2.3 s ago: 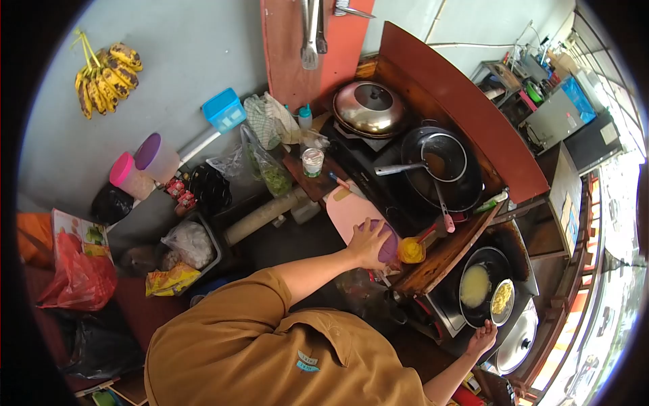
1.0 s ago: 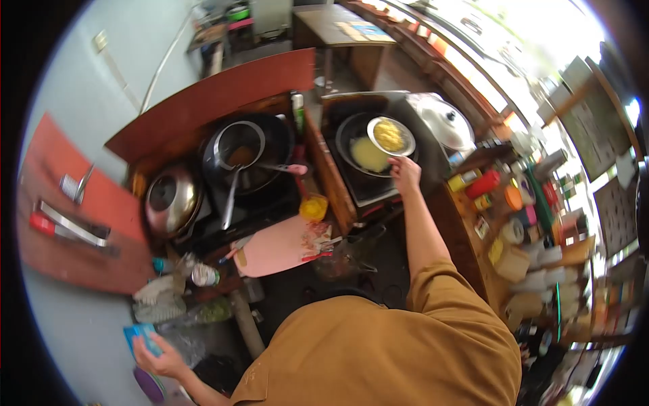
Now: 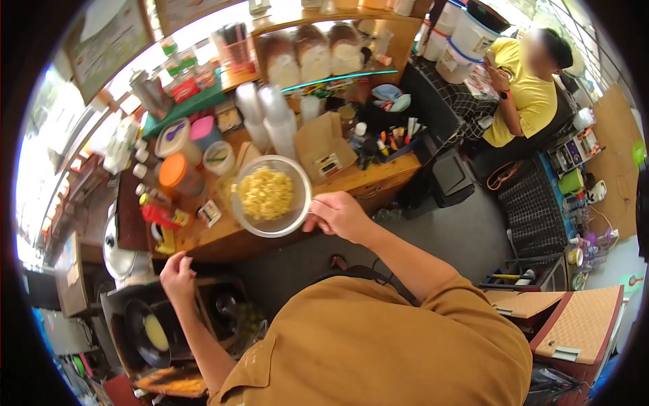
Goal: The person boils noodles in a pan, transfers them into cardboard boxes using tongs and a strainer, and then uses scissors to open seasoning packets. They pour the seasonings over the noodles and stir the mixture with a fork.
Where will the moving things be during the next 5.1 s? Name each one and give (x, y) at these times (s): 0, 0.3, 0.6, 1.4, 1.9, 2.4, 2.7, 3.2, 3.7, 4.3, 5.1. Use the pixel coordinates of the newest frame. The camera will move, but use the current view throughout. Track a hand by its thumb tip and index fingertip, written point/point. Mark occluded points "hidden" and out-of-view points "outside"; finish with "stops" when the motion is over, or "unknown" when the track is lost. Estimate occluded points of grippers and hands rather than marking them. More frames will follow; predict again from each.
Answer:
round metal mesh strainer: (271, 196) (369, 171) (383, 181) (334, 147) (325, 139) (326, 131) (200, 206) (129, 346) (130, 329) (134, 339) (134, 342)
portion of cooked noodles: (266, 194) (362, 180) (376, 191) (338, 153) (322, 164) stops
silver seasoning packet with attached sauce sachet: (328, 164) (328, 164) (335, 160) (285, 196) (292, 185) (292, 192) stops
left hand: (186, 258)/(185, 253) (307, 156)/(306, 154) (332, 164)/(329, 160) (289, 195)/(284, 201) (295, 189)/(283, 191) (302, 212)/(298, 208) (226, 220)/(240, 216) (136, 359)/(138, 362) (130, 342)/(130, 340) (136, 351)/(134, 349) (133, 352)/(135, 352)
right hand: (311, 205)/(307, 218) (400, 186)/(392, 197) (408, 200)/(399, 208) (345, 146)/(349, 155) (333, 155)/(335, 157) (342, 145)/(348, 151) (231, 219)/(230, 231) (200, 320)/(203, 320) (211, 299)/(213, 294) (231, 288)/(236, 283) (262, 282)/(267, 277)

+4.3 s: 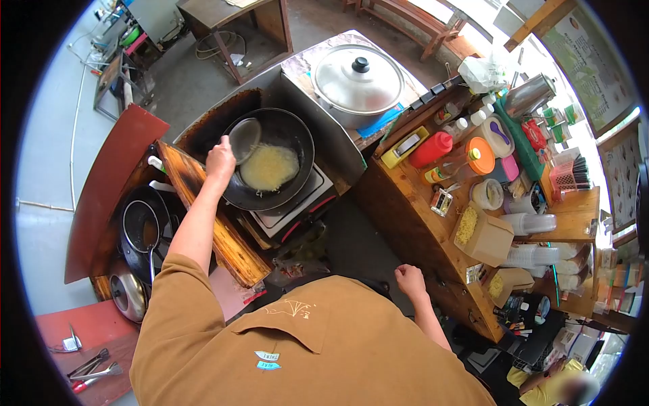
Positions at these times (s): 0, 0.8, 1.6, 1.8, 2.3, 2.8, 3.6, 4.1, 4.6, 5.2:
round metal mesh strainer: (243, 140) (243, 145) (250, 155) (232, 152) (282, 157) (252, 125) (311, 169) (489, 240) (490, 230) (502, 213)
left hand: (227, 148)/(226, 143) (226, 149)/(227, 150) (231, 158)/(229, 159) (218, 157)/(216, 156) (263, 165)/(267, 166) (232, 140)/(234, 138) (289, 180)/(289, 181) (481, 236)/(487, 226) (481, 229)/(487, 219) (491, 214)/(489, 214)
right hand: (398, 270)/(399, 269) (402, 285)/(403, 284) (401, 295)/(400, 297) (400, 300)/(398, 300) (399, 304)/(397, 304) (400, 303)/(398, 303) (429, 325)/(426, 324) (438, 353)/(434, 353) (423, 364)/(420, 363) (431, 355)/(428, 354)

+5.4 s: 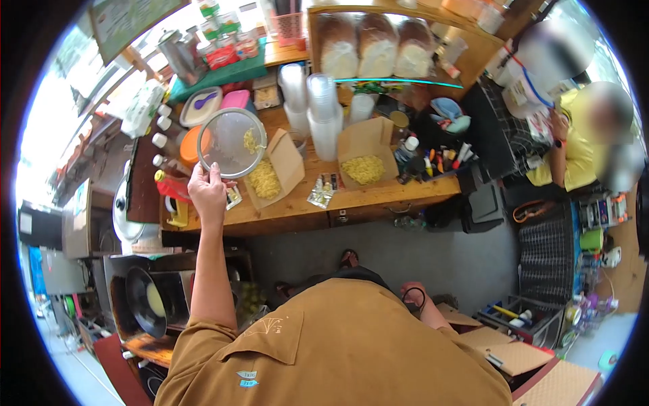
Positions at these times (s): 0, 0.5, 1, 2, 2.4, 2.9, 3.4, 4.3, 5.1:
round metal mesh strainer: (232, 143) (405, 170) (277, 190) (130, 302) (139, 315) (131, 309) (132, 311) (138, 299) (142, 266)
left hand: (216, 164)/(215, 156) (348, 172)/(357, 152) (292, 177)/(288, 175) (139, 311)/(143, 312) (142, 319)/(145, 323) (135, 317)/(137, 320) (134, 317)/(136, 320) (145, 306)/(150, 308) (146, 283)/(151, 284)
right hand: (405, 286)/(402, 287) (418, 297)/(414, 298) (414, 294)/(414, 294) (200, 294)/(204, 299) (199, 299)/(200, 303) (198, 302)/(199, 304) (199, 299)/(205, 303) (316, 283)/(317, 286) (383, 284)/(383, 285)

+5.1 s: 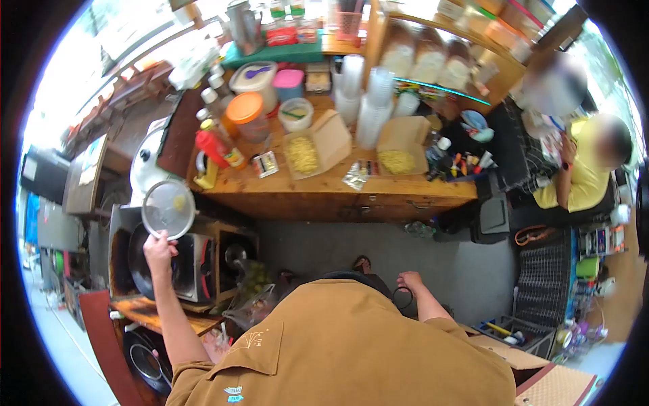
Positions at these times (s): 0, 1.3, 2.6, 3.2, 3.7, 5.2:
round metal mesh strainer: (168, 209) (214, 368) (211, 368) (204, 346) hidden hidden
silver foil seasoning packet: (266, 163) (266, 163) (266, 163) (266, 163) (270, 165) (279, 178)
black-handled scissors: hidden hidden hidden (231, 206) (264, 143) (258, 151)
left hand: (165, 230)/(170, 233) (238, 352)/(239, 347) (226, 390)/(233, 388) (260, 204)/(258, 203) (275, 164)/(262, 158) (260, 162)/(256, 159)
right hand: (399, 274)/(398, 275) (386, 238)/(386, 241) (216, 282)/(220, 275) (348, 186)/(345, 174) (300, 204)/(299, 199) (270, 170)/(273, 176)

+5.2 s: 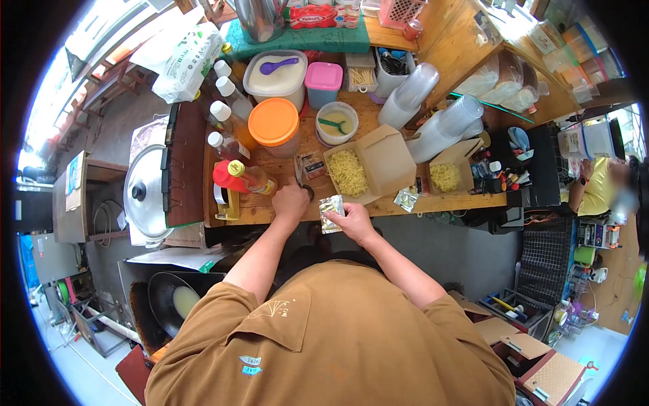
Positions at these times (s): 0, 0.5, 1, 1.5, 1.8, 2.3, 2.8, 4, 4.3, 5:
silver foil seasoning packet: (332, 213) (393, 230) (426, 243) (434, 248) (431, 248) (422, 244) (442, 239) (433, 272) (413, 236) (338, 217)
black-handled scissors: (302, 183) (301, 181) (304, 182) (307, 183) (307, 183) (307, 183) (298, 187) (409, 256) (392, 264) (314, 242)
left hand: (301, 191)/(293, 186) (320, 189)/(313, 181) (334, 170)/(329, 168) (335, 173)/(330, 168) (334, 180)/(329, 178) (353, 183)/(354, 170) (309, 201)/(297, 197) (399, 286)/(399, 258) (379, 286)/(386, 256) (309, 252)/(317, 231)
right hand: (327, 211)/(328, 216) (395, 227)/(392, 230) (430, 240)/(427, 243) (437, 246)/(435, 247) (433, 246)/(431, 247) (428, 241)/(425, 244) (452, 231)/(449, 246) (443, 279)/(434, 277) (422, 243)/(412, 237) (338, 224)/(333, 219)

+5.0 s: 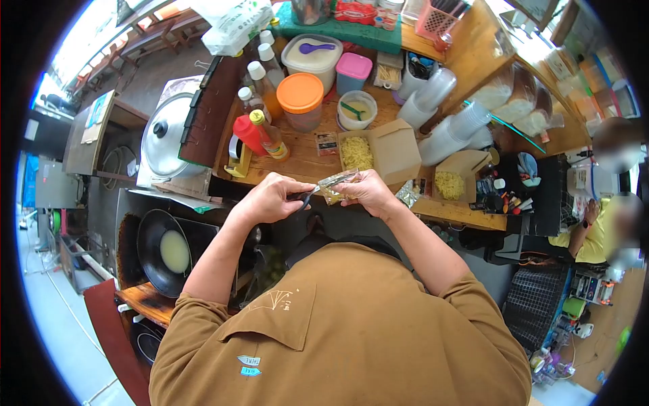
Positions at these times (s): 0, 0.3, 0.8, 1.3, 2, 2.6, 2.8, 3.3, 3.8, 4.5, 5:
silver foil seasoning packet: (338, 185) (318, 176) (318, 176) (337, 168) (362, 157) (362, 153) (362, 146) (361, 150) (363, 150) (362, 153) (366, 147)
clear sauce and oil sachet: (327, 143) (327, 143) (327, 143) (327, 143) (327, 143) (327, 143) (327, 143) (327, 143) (327, 143) (326, 139) (307, 156)
black-handled scissors: (309, 193) (301, 185) (297, 177) (309, 153) (305, 164) stops
left hand: (302, 204)/(315, 186) (292, 190)/(303, 174) (297, 175)/(295, 169) (330, 164)/(326, 159) (358, 154)/(354, 153) (357, 152)/(351, 151) (358, 149)/(352, 147) (354, 149)/(352, 148) (356, 152)/(355, 152) (329, 148)/(328, 147) (296, 158)/(291, 147)
right hand: (335, 187)/(332, 183) (315, 178)/(315, 177) (314, 176)/(314, 175) (366, 156)/(366, 157) (371, 155)/(370, 156) (370, 152)/(366, 149) (369, 150)/(367, 149) (369, 150)/(368, 146) (367, 150)/(367, 148) (365, 150)/(369, 154) (362, 148)/(370, 151)

